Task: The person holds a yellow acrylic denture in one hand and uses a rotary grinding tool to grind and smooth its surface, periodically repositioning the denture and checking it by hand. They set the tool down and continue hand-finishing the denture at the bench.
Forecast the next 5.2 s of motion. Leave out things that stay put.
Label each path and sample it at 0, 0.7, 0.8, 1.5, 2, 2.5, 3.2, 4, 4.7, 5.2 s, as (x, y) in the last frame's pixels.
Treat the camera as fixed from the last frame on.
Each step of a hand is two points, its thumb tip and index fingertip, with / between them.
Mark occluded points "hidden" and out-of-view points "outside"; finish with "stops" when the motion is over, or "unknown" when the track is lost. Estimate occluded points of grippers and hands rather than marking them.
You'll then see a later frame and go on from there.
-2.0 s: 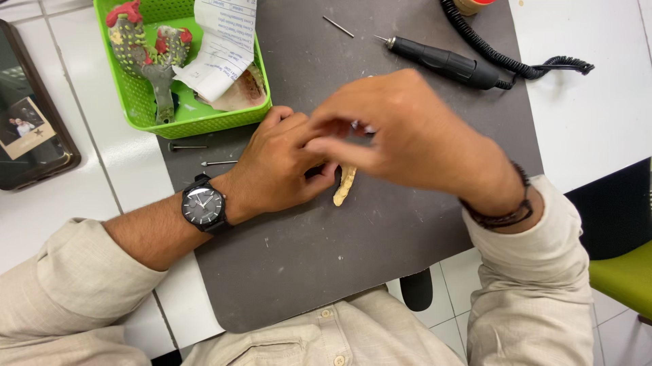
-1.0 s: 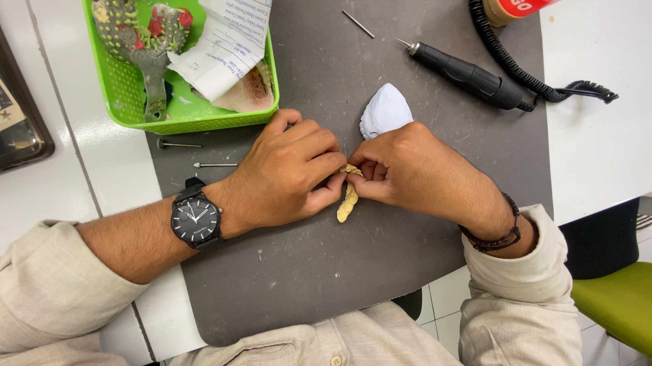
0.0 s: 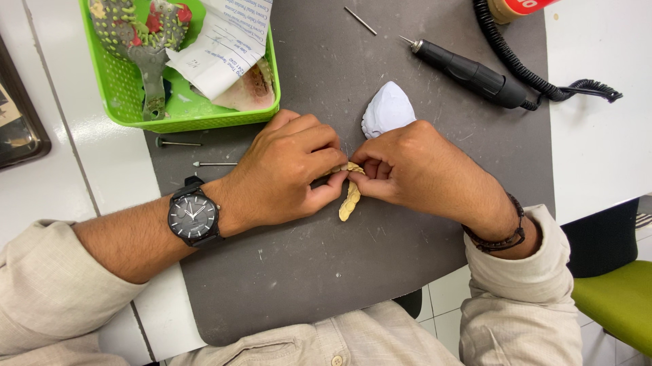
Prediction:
yellow dental arch model: (354, 180) (350, 165) (341, 143) (345, 160) (348, 161) (341, 152) (365, 143) (362, 137) (363, 120) (363, 129)
left hand: (342, 180)/(339, 167) (339, 170)/(346, 144) (341, 160)/(337, 120) (335, 170)/(345, 142) (336, 172)/(343, 145) (330, 160)/(340, 130) (334, 145)/(343, 108) (337, 143)/(339, 110) (325, 165)/(305, 106) (335, 170)/(325, 124)
right hand: (351, 182)/(353, 166) (354, 158)/(359, 143) (353, 142)/(362, 127) (340, 160)/(356, 129) (340, 163)/(356, 135) (345, 151)/(352, 126) (368, 123)/(354, 103) (370, 114)/(355, 107) (386, 106)/(362, 47) (373, 117)/(341, 91)

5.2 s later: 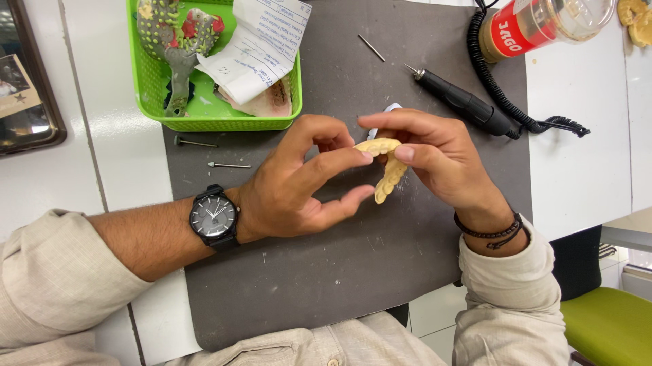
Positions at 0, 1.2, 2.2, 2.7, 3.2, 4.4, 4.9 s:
yellow dental arch model: (391, 160) (380, 165) (384, 172) (375, 153) (372, 160) (368, 164) (377, 171)
left hand: (363, 194)/(364, 154) (352, 165)/(357, 145) (358, 171)/(364, 149) (365, 166)/(369, 135) (360, 169)/(367, 147) (365, 176)/(358, 153) (370, 177)/(367, 145)
right hand: (399, 149)/(370, 124) (392, 159)/(378, 107) (397, 162)/(385, 113) (383, 176)/(390, 132) (382, 183)/(388, 150) (383, 182)/(383, 146) (391, 170)/(388, 143)

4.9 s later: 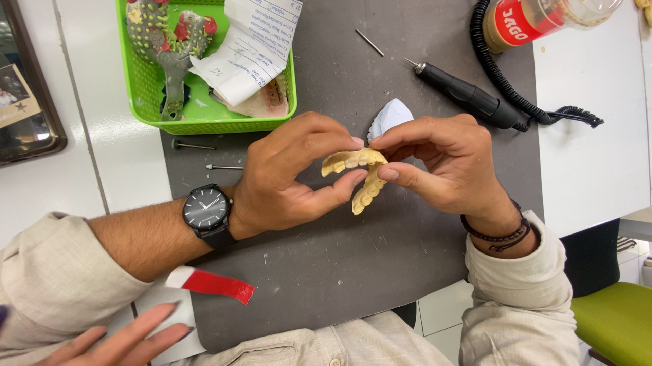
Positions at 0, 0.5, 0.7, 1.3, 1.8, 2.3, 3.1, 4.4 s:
yellow dental arch model: (368, 169) (373, 172) (375, 173) (342, 176) (348, 247) (346, 241) (343, 235) (327, 207)
small ivory tooth crown: (363, 162) hidden hidden hidden (342, 235) (342, 233) (341, 226) hidden
left hand: (360, 174)/(355, 142) (357, 171)/(360, 148) (351, 174)/(369, 154) (334, 197)/(342, 144) (330, 256)/(328, 220) (329, 252)/(327, 212) (330, 242)/(327, 206) (313, 218)/(314, 199)
right hand: (383, 167)/(379, 140) (383, 164)/(379, 141) (384, 164)/(379, 144) (359, 181)/(352, 151) (373, 252)/(361, 217) (371, 250)/(363, 216) (359, 240)/(349, 205) (336, 212)/(330, 182)

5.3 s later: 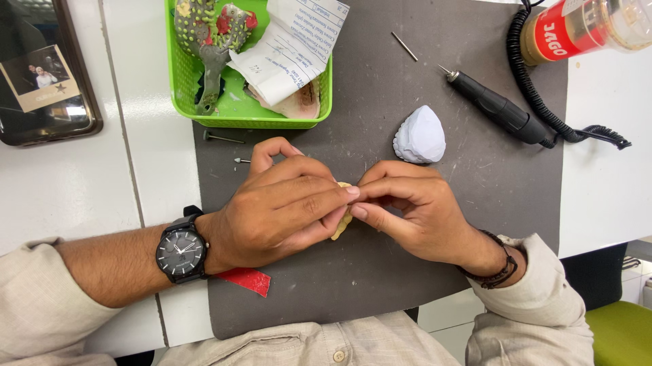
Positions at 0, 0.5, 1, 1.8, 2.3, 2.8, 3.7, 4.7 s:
black rotary grinding handpiece: (499, 107) (499, 107) (490, 88) (403, 209) stops
left hand: (342, 210)/(354, 191) (329, 218)/(350, 195) (326, 214)/(341, 199) (333, 248)/(349, 230) (334, 251)/(349, 235) (332, 249)/(349, 238) stops
right hand: (359, 206)/(351, 194) (372, 194)/(379, 179) (470, 88)/(479, 75) (331, 256)/(385, 222) (329, 260)/(384, 228) (330, 258)/(384, 231) (330, 256)/(383, 229) (335, 259)/(385, 231)

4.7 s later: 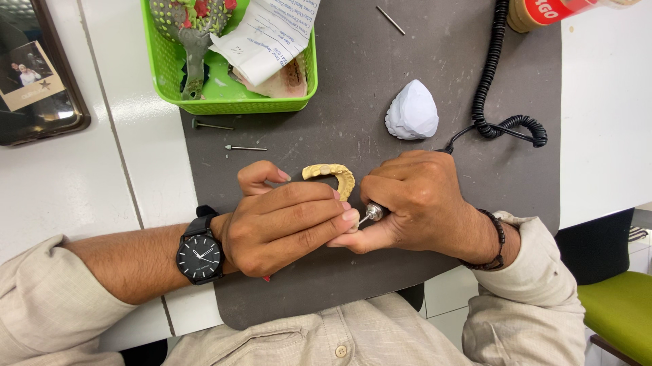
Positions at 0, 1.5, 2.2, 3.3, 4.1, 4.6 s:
black rotary grinding handpiece: (401, 189) (410, 189) (407, 191) (425, 187) (405, 187) (403, 191)
small ivory tooth crown: (354, 227) (356, 228) (356, 232) (352, 195) (359, 226) (360, 229)
left hand: (332, 231)/(350, 218) (335, 233)/(352, 220) (331, 236)/(350, 223) (352, 211)/(351, 192) (339, 235)/(352, 216) (339, 238)/(355, 222)
right hand: (335, 239)/(383, 209) (335, 241)/(395, 206) (335, 241)/(390, 210) (365, 207)/(360, 192) (334, 237)/(390, 204) (335, 240)/(388, 211)

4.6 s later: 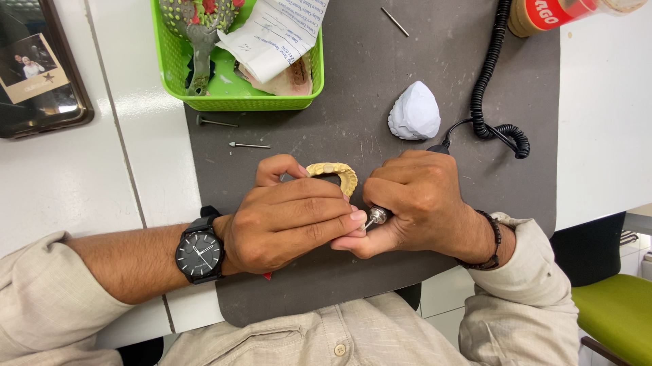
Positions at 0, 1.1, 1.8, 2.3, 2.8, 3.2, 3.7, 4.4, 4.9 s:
black rotary grinding handpiece: (403, 190) (414, 189) (408, 194) (413, 191) (415, 190) (410, 192) (432, 203) (432, 175) (447, 186)
small ivory tooth crown: (362, 227) (363, 223) (366, 232) (364, 228) (366, 228) (366, 229) (361, 215) (353, 165) (370, 176)
left hand: (341, 236)/(357, 220) (344, 231)/(358, 213) (347, 238)/(360, 226) (347, 236)/(358, 222) (347, 236)/(358, 222) (345, 237)/(359, 221) (355, 227)/(356, 212) (348, 179)/(352, 162) (361, 193)/(364, 185)
right hand: (336, 238)/(388, 210) (336, 243)/(399, 207) (336, 246)/(392, 213) (337, 245)/(394, 211) (338, 245)/(396, 209) (338, 245)/(387, 212) (371, 205)/(373, 193) (366, 166)/(367, 157) (383, 182)/(390, 169)

